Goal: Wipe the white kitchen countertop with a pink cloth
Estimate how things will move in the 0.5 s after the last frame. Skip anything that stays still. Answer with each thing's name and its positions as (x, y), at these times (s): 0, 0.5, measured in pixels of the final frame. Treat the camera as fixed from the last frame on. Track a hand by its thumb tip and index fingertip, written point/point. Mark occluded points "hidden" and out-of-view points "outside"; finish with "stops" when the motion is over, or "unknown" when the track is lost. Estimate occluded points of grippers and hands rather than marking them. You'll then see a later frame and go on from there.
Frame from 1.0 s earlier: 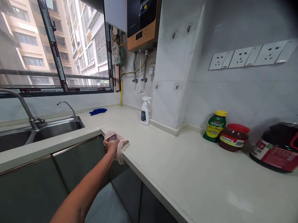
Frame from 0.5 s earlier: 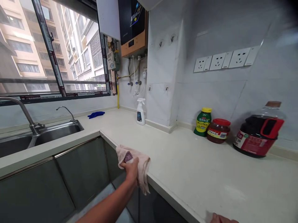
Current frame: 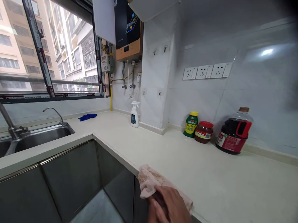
pink cloth: (161, 187) (147, 174)
left hand: (164, 192)/(160, 185) (129, 182)/(130, 174)

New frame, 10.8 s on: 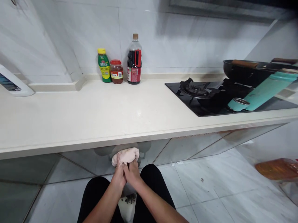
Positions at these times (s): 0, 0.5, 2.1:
left hand: (123, 156)/(129, 154) (122, 154)/(123, 148) (113, 149)/(114, 150)
right hand: (122, 170)/(123, 160) (176, 167)/(175, 163) (157, 116)/(156, 115)

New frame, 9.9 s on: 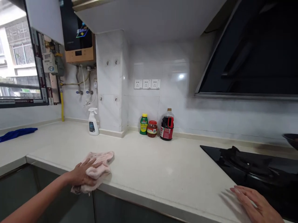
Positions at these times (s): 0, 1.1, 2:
pink cloth: hidden (234, 195) (237, 208)
right hand: (237, 194)/(232, 192) outside/(288, 208) (276, 209)/(263, 202)

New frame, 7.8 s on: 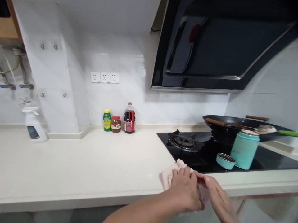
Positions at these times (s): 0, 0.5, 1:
pink cloth: (181, 178) (175, 181) (119, 189)
left hand: (205, 208)/(197, 177) (189, 195)/(186, 180) (131, 206)/(135, 186)
right hand: (207, 181)/(199, 177) (191, 187)/(188, 182) (133, 195)/(132, 187)

